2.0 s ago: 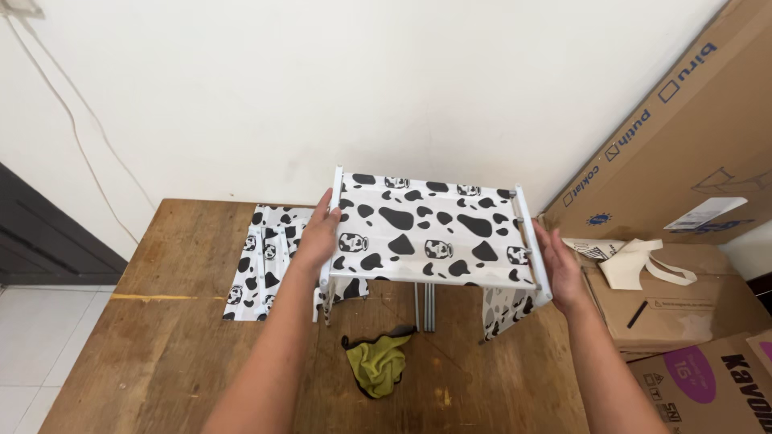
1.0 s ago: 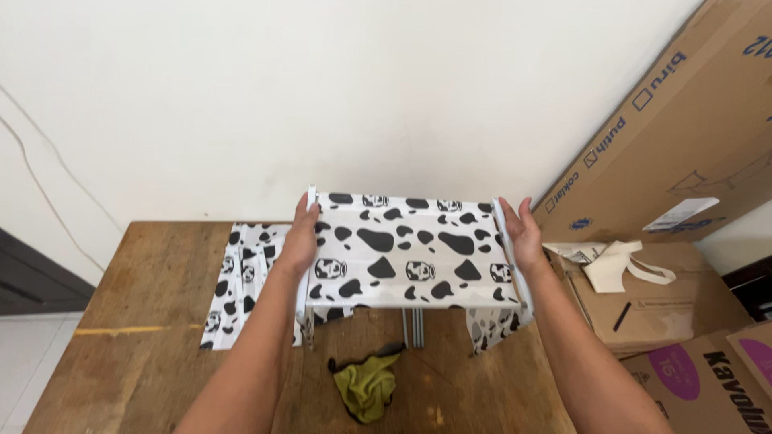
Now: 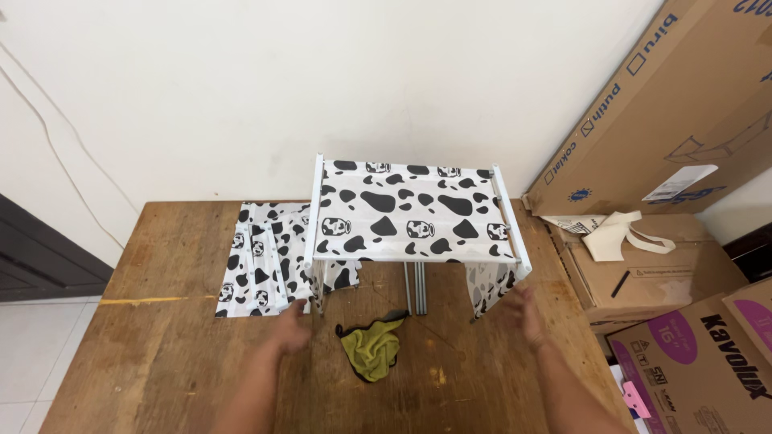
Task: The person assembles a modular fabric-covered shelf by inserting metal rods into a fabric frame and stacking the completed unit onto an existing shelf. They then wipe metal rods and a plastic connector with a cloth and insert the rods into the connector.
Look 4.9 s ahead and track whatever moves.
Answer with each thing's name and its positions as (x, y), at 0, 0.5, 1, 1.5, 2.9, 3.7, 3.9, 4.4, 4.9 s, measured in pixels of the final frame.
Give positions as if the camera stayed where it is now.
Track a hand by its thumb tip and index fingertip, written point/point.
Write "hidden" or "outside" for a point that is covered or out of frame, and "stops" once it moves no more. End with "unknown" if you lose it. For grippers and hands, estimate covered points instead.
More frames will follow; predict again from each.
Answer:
cow-print fabric shelf unit: (413, 217) (409, 220) (415, 203) (367, 232) outside outside outside outside outside
left hand: (319, 326)/(301, 303) (324, 307)/(302, 293) (314, 301)/(308, 291) (267, 366)/(263, 360) outside unknown
right hand: (528, 287)/(512, 284) (467, 317)/(476, 318) (471, 300)/(475, 307) (446, 318)/(451, 322) outside outside outside outside outside

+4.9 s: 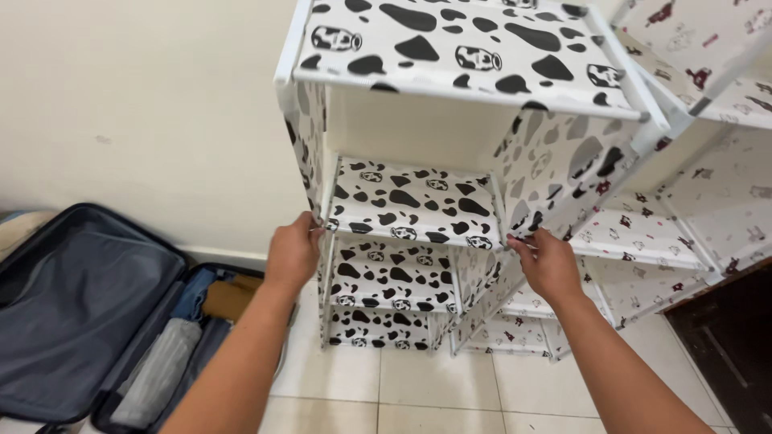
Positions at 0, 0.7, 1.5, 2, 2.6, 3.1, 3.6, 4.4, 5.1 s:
cow-print fabric shelf unit: (458, 60) (459, 85) (451, 60) (457, 67) (463, 65) (463, 63) (464, 64) (478, 68) (462, 56)
left hand: (319, 227)/(316, 224) (324, 224)/(319, 221) (317, 234)/(313, 229) (320, 233)/(317, 227) (321, 234)/(319, 227) (322, 234)/(319, 227) (324, 236)/(321, 227) (317, 193)/(317, 189) (338, 155)/(336, 153)
right hand: (511, 241)/(527, 251) (523, 238)/(528, 239) (514, 246)/(525, 240) (515, 248)/(512, 245) (520, 248)/(515, 247) (516, 249)/(512, 249) (516, 250)/(513, 248) (372, 187)/(373, 181) (348, 177)/(353, 167)

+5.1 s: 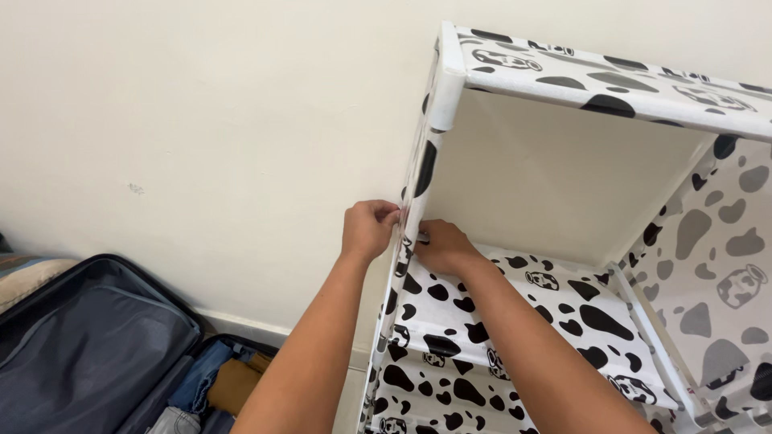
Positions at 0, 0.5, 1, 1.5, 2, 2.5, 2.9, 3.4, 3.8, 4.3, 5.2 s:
cow-print fabric shelf unit: (609, 94) (610, 98) (617, 100) (699, 123) (699, 123) (572, 74) (570, 80) (562, 82) (566, 74) (576, 66) (643, 89)
left hand: (399, 215)/(396, 212) (399, 217)/(397, 216) (401, 222)/(401, 217) (355, 244)/(359, 242) (621, 351)/(609, 345) (604, 262)/(604, 251) (627, 245)/(623, 231) (603, 246)/(600, 226) (604, 239)/(601, 234) (596, 238)/(597, 232) (572, 300)/(565, 272)
right hand: (409, 244)/(415, 231) (407, 249)/(416, 234) (412, 251)/(417, 241) (436, 253)/(449, 234) (680, 415)/(729, 417) (656, 394)/(636, 373) (646, 392)/(629, 371) (646, 396)/(633, 372) (649, 395)/(635, 373) (648, 395)/(636, 373) (656, 386)/(642, 366)

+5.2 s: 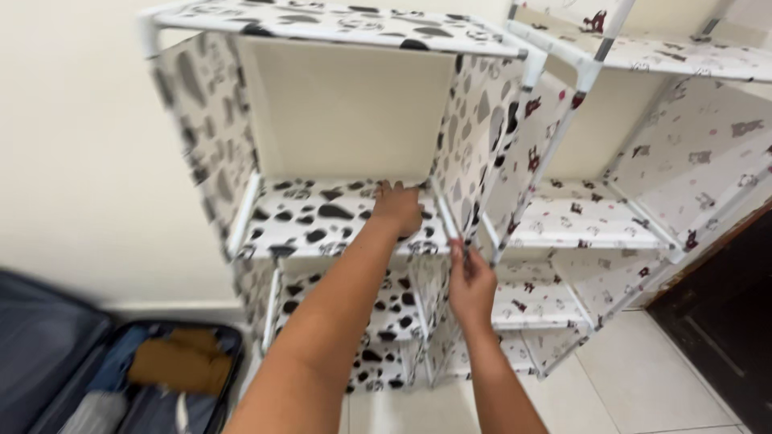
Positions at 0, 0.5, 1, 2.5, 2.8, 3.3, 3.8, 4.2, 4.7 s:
cow-print fabric shelf unit: (350, 36) (367, 82) (347, 30) outside outside outside outside outside outside
left hand: (417, 214)/(413, 195) (312, 321)/(313, 275) (186, 30)/(159, 24) outside outside/(181, 4) outside outside outside outside
right hand: (456, 251)/(453, 243) (459, 235)/(459, 229) (451, 262)/(449, 252) outside (408, 7)/(438, 7) outside/(441, 12) (400, 5)/(443, 13) (398, 15)/(442, 17) (392, 42)/(449, 22)

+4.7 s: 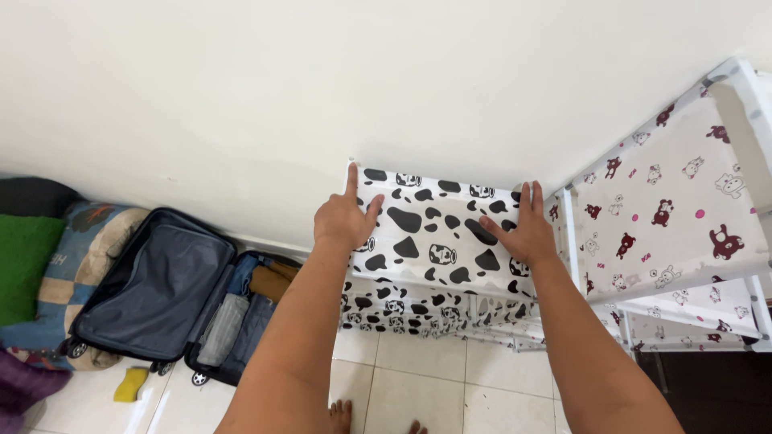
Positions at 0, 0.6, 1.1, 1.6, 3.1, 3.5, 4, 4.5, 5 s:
cow-print fabric shelf unit: (438, 234) (448, 249) (453, 276) (453, 276) hidden hidden hidden hidden hidden
left hand: (381, 200)/(349, 167) (417, 228)/(400, 189) (542, 355)/(556, 331) outside outside outside outside outside unknown
right hand: (481, 223)/(531, 186) (487, 231)/(517, 202) (555, 364)/(565, 354) outside outside outside unknown

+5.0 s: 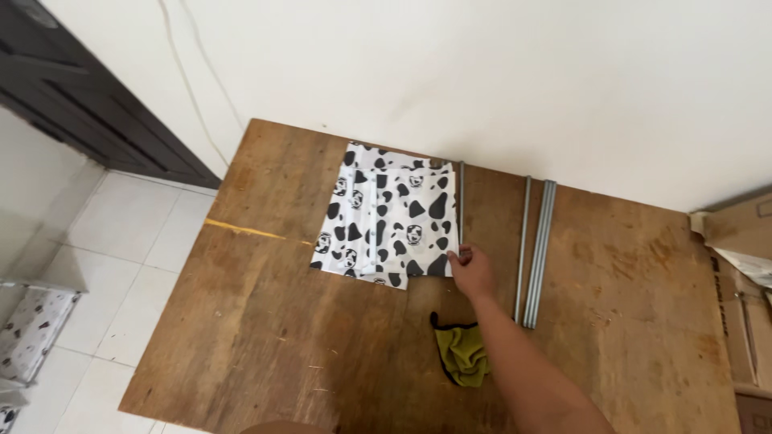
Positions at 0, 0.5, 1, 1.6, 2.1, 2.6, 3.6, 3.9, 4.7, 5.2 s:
cow-print fabric panel: (416, 223) (408, 227) (407, 219) (403, 213) (402, 217) (407, 219) (387, 222) stops
bunch of short metal rods: hidden hidden (439, 217) (439, 206) (468, 210) (488, 209) (468, 225) (468, 222) (457, 212) (457, 212)
single short metal rod: hidden hidden (433, 217) (434, 206) (462, 210) (481, 209) (461, 224) (461, 221) (449, 241) (429, 247)
green cloth: (462, 353) (462, 353) (462, 353) (462, 353) (462, 353) (462, 353) (462, 353) (462, 353) (462, 353) (435, 318)
left hand: (479, 382)/(509, 403) (465, 359)/(482, 393) (415, 246)/(410, 241) (420, 260)/(397, 243) (417, 260)/(412, 249) (439, 284)/(419, 249) (449, 283)/(450, 265) (457, 279)/(448, 265) (443, 275)/(445, 284) (415, 284)/(410, 287)
right hand: (445, 256)/(455, 253) (441, 258)/(451, 254) (439, 246)/(432, 243) (428, 255)/(427, 234) (450, 258)/(459, 232) (459, 255)/(479, 228) (463, 286)/(469, 264) (462, 283)/(468, 274) (450, 295)/(446, 289) (432, 349)/(439, 325)

